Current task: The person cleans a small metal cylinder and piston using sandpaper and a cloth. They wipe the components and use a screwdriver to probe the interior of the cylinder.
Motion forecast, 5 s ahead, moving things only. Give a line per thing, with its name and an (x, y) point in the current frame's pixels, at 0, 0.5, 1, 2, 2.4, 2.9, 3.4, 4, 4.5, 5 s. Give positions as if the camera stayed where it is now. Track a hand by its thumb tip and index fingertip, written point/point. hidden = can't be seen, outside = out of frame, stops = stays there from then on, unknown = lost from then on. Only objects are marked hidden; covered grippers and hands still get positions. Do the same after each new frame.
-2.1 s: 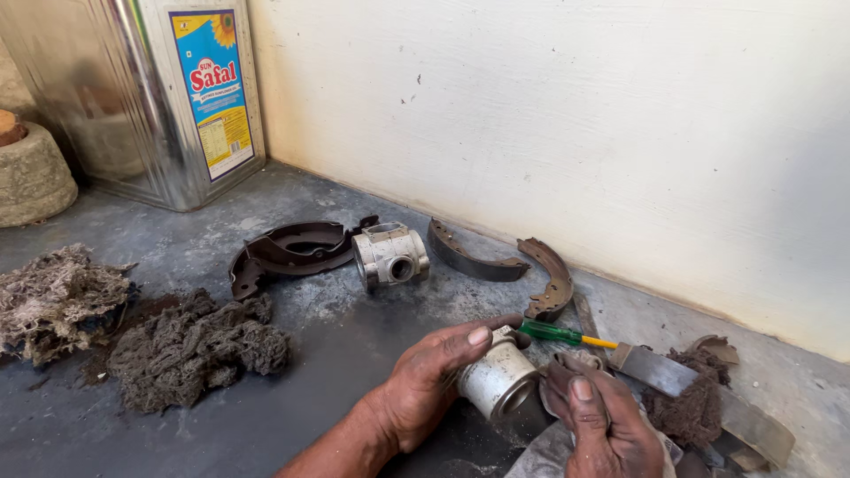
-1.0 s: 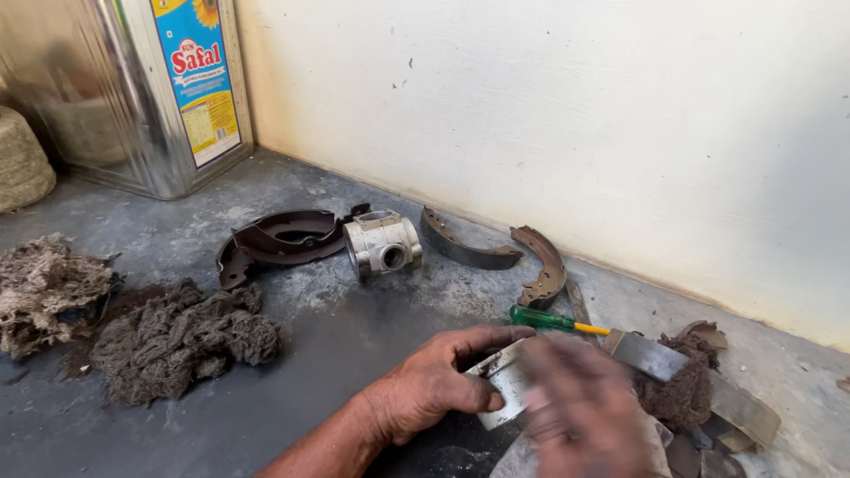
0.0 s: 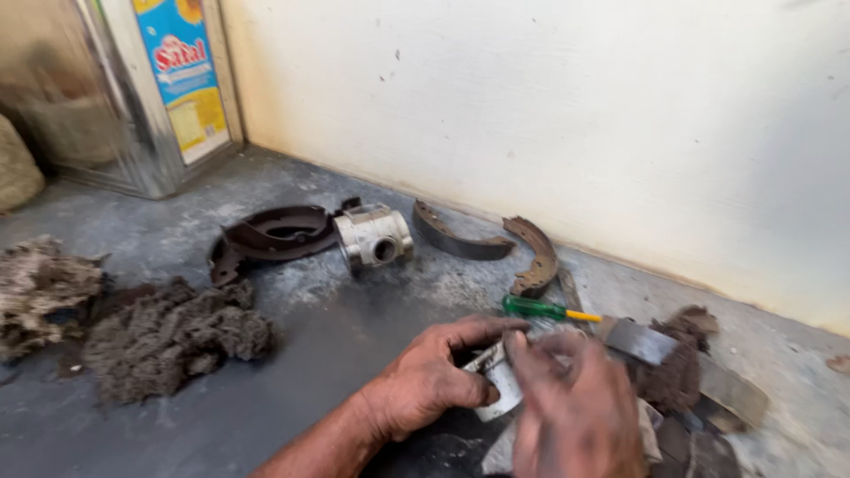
small flanged silver metal cylinder: (497, 382) (498, 383) (482, 363) (444, 367) (465, 384) (468, 389) (462, 381) (474, 384) stops
folded reddish sandpaper: (515, 348) (533, 396) hidden hidden (473, 354) (473, 362) (491, 366) (514, 371) (518, 345) (515, 360)
left hand: (483, 401)/(524, 330) (487, 399)/(523, 324) (468, 377)/(501, 315) (453, 423)/(457, 338) (477, 431)/(475, 377) (473, 435)/(481, 379) (474, 434)/(486, 373) stops
right hand: (524, 384)/(504, 343) (522, 375)/(514, 340) (498, 389)/(503, 331) (503, 388)/(498, 364) (493, 387)/(479, 346) (510, 408)/(479, 349) (476, 401)/(458, 374) (531, 391)/(506, 362) (519, 374)/(514, 340) (535, 382)/(521, 343)

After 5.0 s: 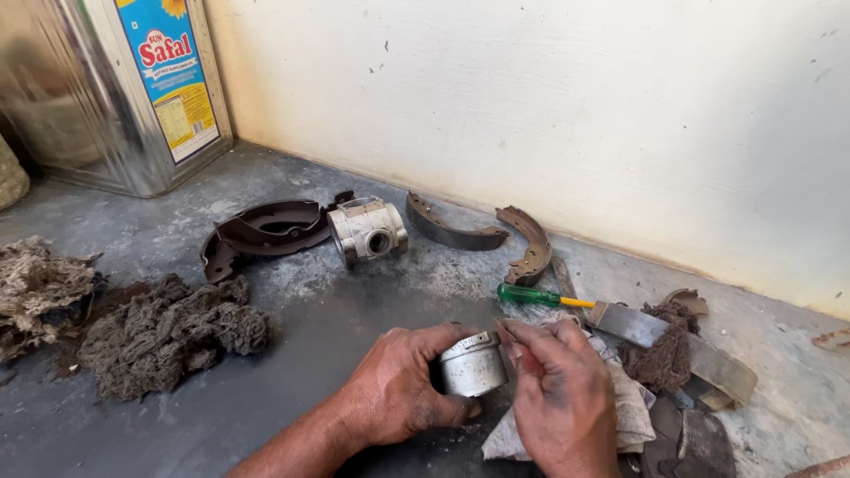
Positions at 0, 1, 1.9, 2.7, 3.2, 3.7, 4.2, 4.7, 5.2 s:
small flanged silver metal cylinder: (473, 365) (472, 365) (448, 375) (448, 375) (448, 375) (448, 375) (448, 375) (475, 369) (471, 367)
folded reddish sandpaper: (509, 343) (516, 342) (495, 328) (489, 326) (495, 337) (495, 348) (574, 334) (484, 346) (490, 344)
left hand: (474, 416)/(480, 354) (473, 417)/(481, 348) (473, 317)/(479, 326) (473, 317)/(458, 317) (484, 323)/(489, 335) (482, 319)/(487, 307) (484, 325)/(446, 294) (494, 406)/(480, 366) (488, 408)/(477, 361)
right hand: (528, 363)/(514, 325) (516, 342)/(512, 336) (530, 330)/(537, 290) (517, 346)/(538, 293) (518, 336)/(517, 313) (552, 339)/(535, 324) (599, 312)/(589, 314) (490, 334)/(492, 334) (499, 332)/(502, 336)

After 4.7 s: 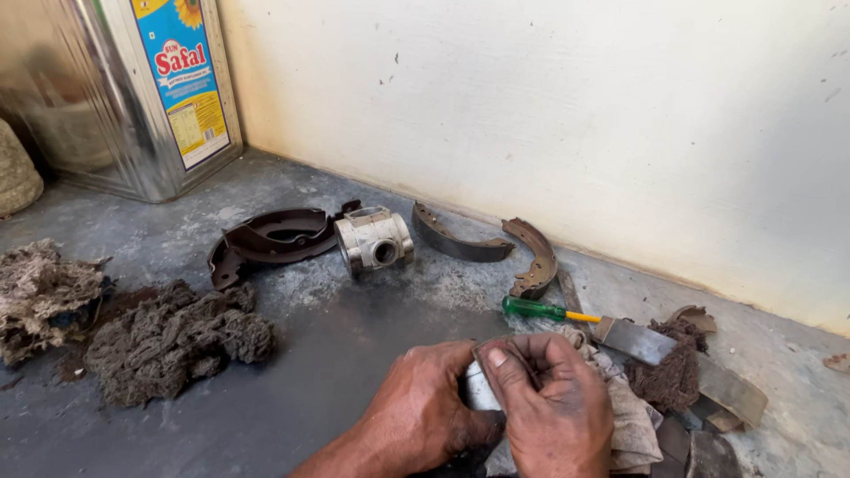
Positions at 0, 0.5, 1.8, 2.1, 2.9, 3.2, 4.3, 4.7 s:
small flanged silver metal cylinder: (481, 386) (478, 384) (513, 389) (502, 383) (496, 380) (501, 377) (501, 367) (497, 362)
folded reddish sandpaper: (489, 361) (494, 359) (529, 362) (517, 366) (532, 362) (537, 361) (530, 377) (525, 373)
left hand: (497, 423)/(484, 381) (491, 425)/(481, 377) (503, 429)/(491, 386) (502, 419)/(481, 380) (493, 433)/(477, 390) (483, 423)/(473, 395) (472, 410)/(467, 396) (485, 415)/(467, 397)
right hand: (494, 349)/(496, 350) (503, 347)/(506, 351) (530, 335)/(529, 346) (524, 352)/(524, 367) (527, 353)/(530, 362) (525, 344)/(527, 353) (521, 366)/(529, 376) (521, 349)/(535, 356)

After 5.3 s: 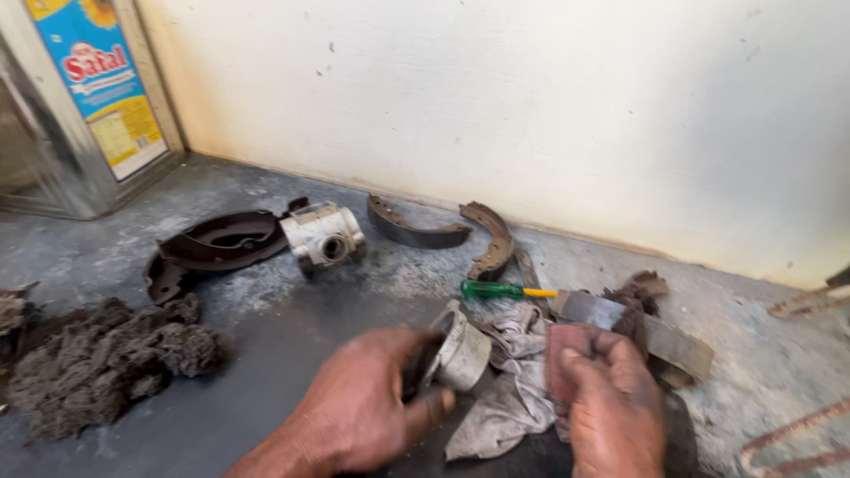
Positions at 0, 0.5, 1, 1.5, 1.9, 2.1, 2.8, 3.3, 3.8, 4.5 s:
small flanged silver metal cylinder: (460, 349) (458, 350) (455, 347) (451, 340) (445, 332) (452, 339) (450, 333) (459, 335) (445, 337) (416, 331)
folded reddish sandpaper: (567, 358) (503, 361) (491, 351) (473, 360) hidden hidden hidden (522, 319) (496, 320) (441, 351)
left hand: (449, 404)/(428, 357) (448, 344)/(438, 321) (447, 339)/(432, 375) (448, 333)/(443, 361) (444, 336)/(441, 364) (448, 374)/(429, 352) (449, 354)/(454, 338) (419, 329)/(448, 327) (392, 315)/(441, 320) (369, 311)/(425, 312)
right hand: (570, 346)/(573, 331) (507, 351)/(513, 345) (487, 349)/(484, 338) (469, 358)/(463, 350) (460, 356)/(473, 332) (473, 338)/(481, 319) (472, 361)/(478, 345) (522, 324)/(546, 288) (493, 318)/(507, 284) (439, 351)/(440, 325)

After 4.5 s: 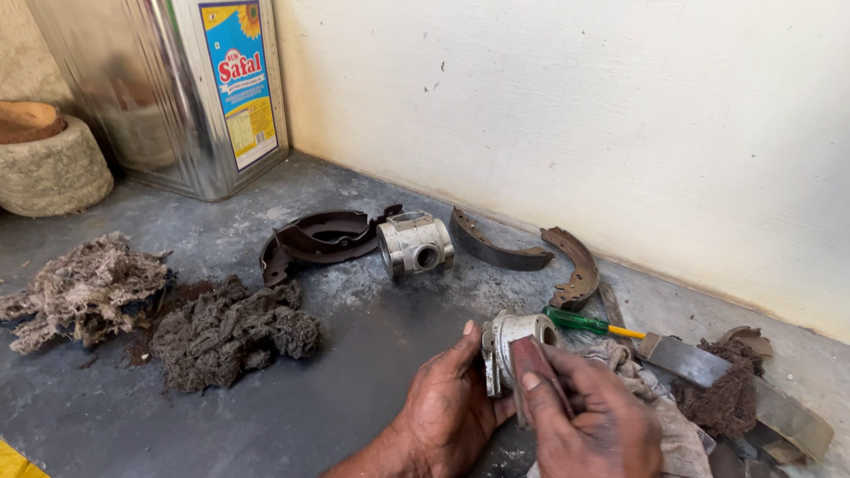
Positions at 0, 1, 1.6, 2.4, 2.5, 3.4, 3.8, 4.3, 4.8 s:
small flanged silver metal cylinder: (511, 351) (578, 394) (556, 411) (537, 404) (551, 408) (544, 402) (565, 396) (571, 402) (563, 402)
folded reddish sandpaper: (534, 374) (623, 394) (574, 402) (547, 402) (576, 383) (565, 383) (611, 378) (643, 366) (631, 378)
left hand: (468, 323)/(520, 333) (571, 401)/(573, 354) (571, 405)/(579, 374) (559, 400)/(572, 370) (553, 403)/(564, 375) (566, 397)/(576, 379) (562, 398)/(571, 367) (571, 401)/(576, 367) (564, 392)/(575, 374)
right hand: (533, 374)/(533, 348) (621, 394)/(621, 376) (580, 390)/(575, 369) (560, 404)/(562, 380) (577, 388)/(571, 362) (572, 399)/(571, 372) (609, 381)/(613, 360) (644, 358)/(645, 352) (626, 364)/(624, 358)

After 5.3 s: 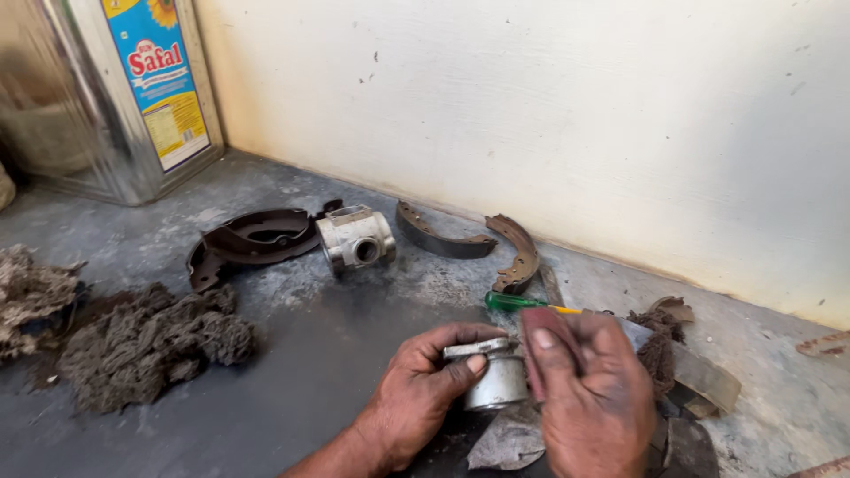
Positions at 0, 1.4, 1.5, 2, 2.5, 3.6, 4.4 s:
small flanged silver metal cylinder: (491, 376) (490, 362) (487, 359) (490, 382) (500, 390) (418, 406) (426, 387)
folded reddish sandpaper: (547, 345) (547, 335) (545, 333) (561, 325) (519, 347) (588, 347) (576, 361)
green and yellow screwdriver: (527, 304) (527, 304) (527, 304) (527, 304) (527, 304) (527, 304) (556, 241)
left hand: (486, 363)/(500, 343) (459, 341)/(483, 325) (453, 336)/(484, 324) (450, 317)/(469, 347) (473, 323)/(491, 355) (444, 332)/(439, 353) (438, 315)/(418, 350)
right hand: (546, 345)/(549, 345) (550, 337)/(555, 328) (545, 334)/(558, 311) (569, 338)/(566, 321) (533, 356)/(520, 334) (574, 347)/(593, 353) (569, 261)/(580, 251)

